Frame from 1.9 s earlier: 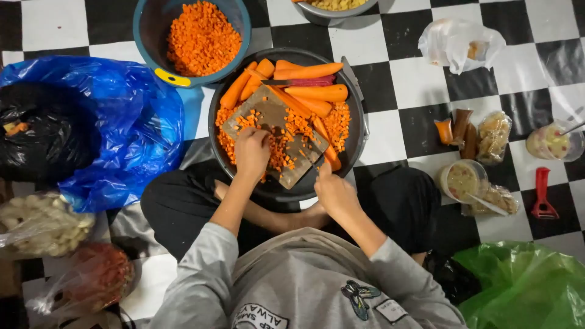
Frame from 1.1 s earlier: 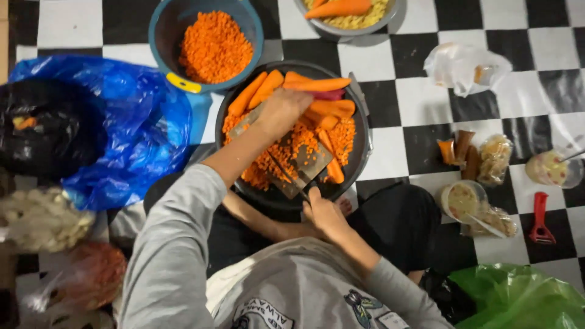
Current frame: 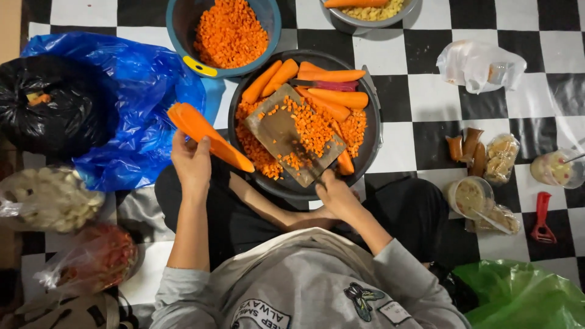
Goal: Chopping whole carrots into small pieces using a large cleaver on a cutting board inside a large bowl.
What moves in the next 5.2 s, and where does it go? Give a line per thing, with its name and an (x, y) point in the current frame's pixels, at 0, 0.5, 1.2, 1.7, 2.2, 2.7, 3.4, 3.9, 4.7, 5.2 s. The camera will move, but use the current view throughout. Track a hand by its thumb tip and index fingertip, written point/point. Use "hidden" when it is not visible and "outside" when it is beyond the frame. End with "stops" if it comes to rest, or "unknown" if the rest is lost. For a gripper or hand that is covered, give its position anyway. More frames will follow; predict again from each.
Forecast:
dark-bladed kitchen knife: (305, 159) (295, 146) (331, 172) (323, 156) (318, 151) (291, 126) (300, 133) (298, 126) (296, 134) (314, 158)
long carrot slices: (210, 137) (254, 153) (267, 159) (267, 160) (279, 139) (287, 133) (292, 131) (292, 133) (291, 126) (291, 133)
pile of diced carrot: (309, 128) (316, 128) (318, 129) (321, 127) (320, 126) stops
left hand: (206, 137)/(189, 122) (250, 148)/(230, 132) (265, 147)/(244, 134) (255, 144)/(237, 127) (270, 129)/(248, 110) (278, 134)/(273, 108) (284, 126)/(272, 105) (283, 127)/(270, 107) (281, 123)/(270, 106) (275, 126)/(268, 109)
right hand: (318, 187)/(324, 181) (307, 177)/(313, 172) (338, 197)/(343, 193) (332, 181)/(338, 177) (328, 179)/(334, 175) (308, 155)/(301, 134) (327, 186)/(320, 161) (319, 173)/(314, 150) (321, 182)/(313, 159) (332, 202)/(328, 181)

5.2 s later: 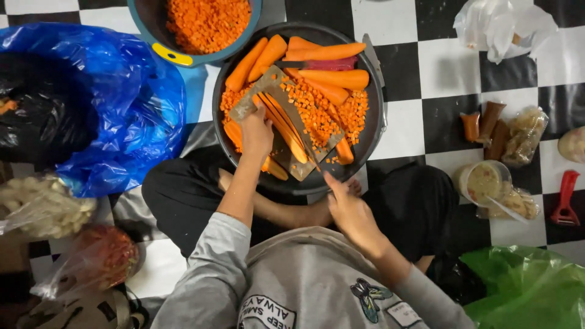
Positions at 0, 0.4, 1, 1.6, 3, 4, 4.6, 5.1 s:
dark-bladed kitchen knife: (310, 154) (276, 120) (273, 115) (291, 149) (300, 164) (291, 145) (294, 139) (272, 121)
long carrot slices: (284, 127) (280, 116) (276, 113) (282, 128) (280, 121) (285, 116) stops
long carrot slab: (243, 144) (243, 144) (243, 144) (243, 144) (243, 144) (253, 158) (270, 137) (267, 129)
left hand: (266, 121)/(258, 102) (266, 117)/(265, 112) (268, 115)/(258, 103) (264, 118)/(249, 95) (265, 112)/(266, 99) (244, 141)/(230, 131) (260, 128)/(243, 100) (266, 132)/(256, 110)
right hand: (331, 200)/(326, 177) (298, 157)/(288, 130) (296, 153)/(283, 129) (319, 191)/(310, 168) (328, 204)/(314, 185) (307, 177)/(303, 160) (309, 175)/(304, 158) (291, 155)/(284, 132)

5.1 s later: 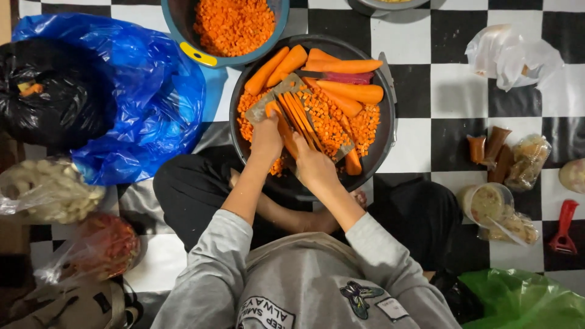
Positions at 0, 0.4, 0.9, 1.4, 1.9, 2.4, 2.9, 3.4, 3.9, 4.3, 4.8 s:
dark-bladed kitchen knife: (289, 123) (301, 140) (317, 167) (284, 121) (286, 121) (304, 147) (298, 139) (289, 132) (308, 158) (284, 131) (298, 158)
long carrot slab: (283, 131) (291, 138) (293, 137) (282, 118) (283, 117) (293, 135) hidden hidden hidden hidden hidden
right hand: (304, 159)/(299, 136) (320, 184)/(315, 159) (338, 220)/(333, 194) (298, 155)/(292, 132) (302, 158)/(296, 133) (324, 200)/(318, 172) (312, 178)/(312, 158) (303, 170)/(300, 143) (331, 201)/(324, 180) (301, 165)/(296, 146) (318, 200)/(311, 177)

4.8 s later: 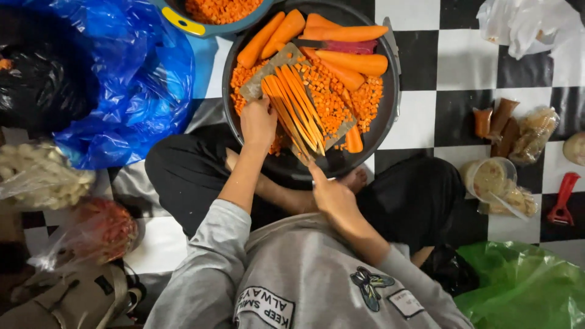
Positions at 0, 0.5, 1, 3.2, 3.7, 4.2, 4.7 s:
dark-bladed kitchen knife: (297, 144) (322, 166) (327, 159) (320, 136) stops
long carrot slices: (293, 108) (290, 112) (285, 123) (265, 111) (273, 107) (270, 110) (275, 104)
left hand: (272, 108)/(267, 98) (281, 109)/(254, 93) (292, 107)/(257, 72) (265, 148)/(261, 154) (282, 121)/(274, 123) (275, 153)/(273, 161) (278, 95)/(274, 94)
right hand: (319, 188)/(311, 164) (337, 206)/(333, 186) (333, 198)/(335, 175) (329, 172)/(328, 151) (328, 170)/(327, 149) stops

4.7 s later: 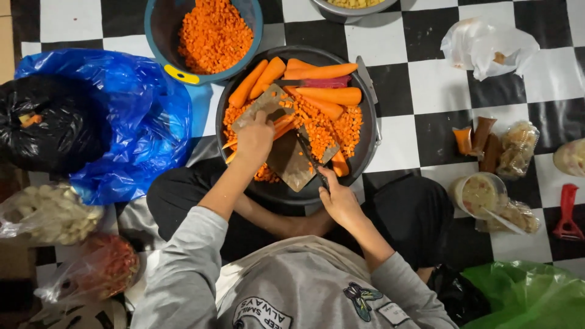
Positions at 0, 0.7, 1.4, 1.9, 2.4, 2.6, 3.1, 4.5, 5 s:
dark-bladed kitchen knife: (310, 155) (309, 140) (308, 138) (300, 129) (304, 139) (299, 131) (302, 140) (298, 144) (296, 144)
long carrot slices: (267, 133) (262, 140) (262, 139) (258, 142) (257, 141) (255, 142) (254, 141) (247, 147) (243, 146)
left hand: (268, 125)/(265, 124) (284, 135)/(274, 125) (281, 131)/(273, 121) (279, 130)/(273, 120) (279, 131)/(274, 125) (278, 130)/(274, 123) (279, 128)/(272, 120) (276, 130)/(270, 115) (275, 132)/(269, 114)
right hand: (323, 189)/(320, 169) (323, 176)/(320, 157) (325, 177)/(321, 155) (315, 169)/(312, 146) (322, 178)/(317, 156) (317, 170)/(312, 149) (319, 179)/(314, 158) (319, 181)/(312, 161) (316, 179)/(309, 158)

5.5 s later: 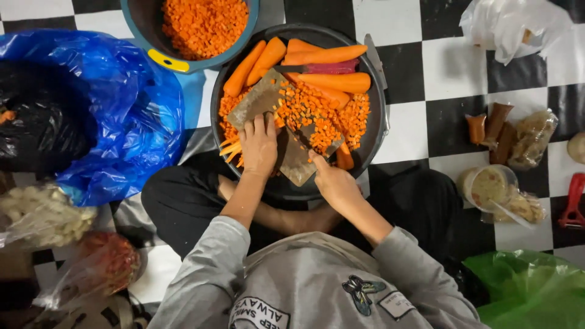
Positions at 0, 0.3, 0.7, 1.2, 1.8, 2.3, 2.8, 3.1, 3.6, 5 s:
dark-bladed kitchen knife: (299, 141) (294, 142) (296, 140) (290, 139) (291, 145) (295, 151) (286, 144) (290, 149) (290, 151) (299, 141)
long carrot slices: (241, 144) (240, 147) (239, 144) (238, 149) (238, 151) (237, 151) (237, 152) (237, 151) (236, 153) (237, 156)
left hand: (272, 126)/(269, 113) (274, 127)/(268, 114) (270, 128)/(266, 111) (267, 129)/(264, 116) (267, 131)/(261, 115) (271, 131)/(259, 119) (259, 133)/(256, 121) (260, 134)/(256, 122) (258, 134)/(257, 122) (255, 139)/(254, 128)
right hand: (320, 176)/(312, 155) (318, 175)/(309, 154) (318, 176)/(310, 155) (311, 173)/(304, 151) (315, 178)/(307, 158) (318, 183)/(311, 164) (306, 175)/(300, 155) (312, 182)/(305, 164) (312, 184)/(305, 164) (315, 170)/(307, 151)

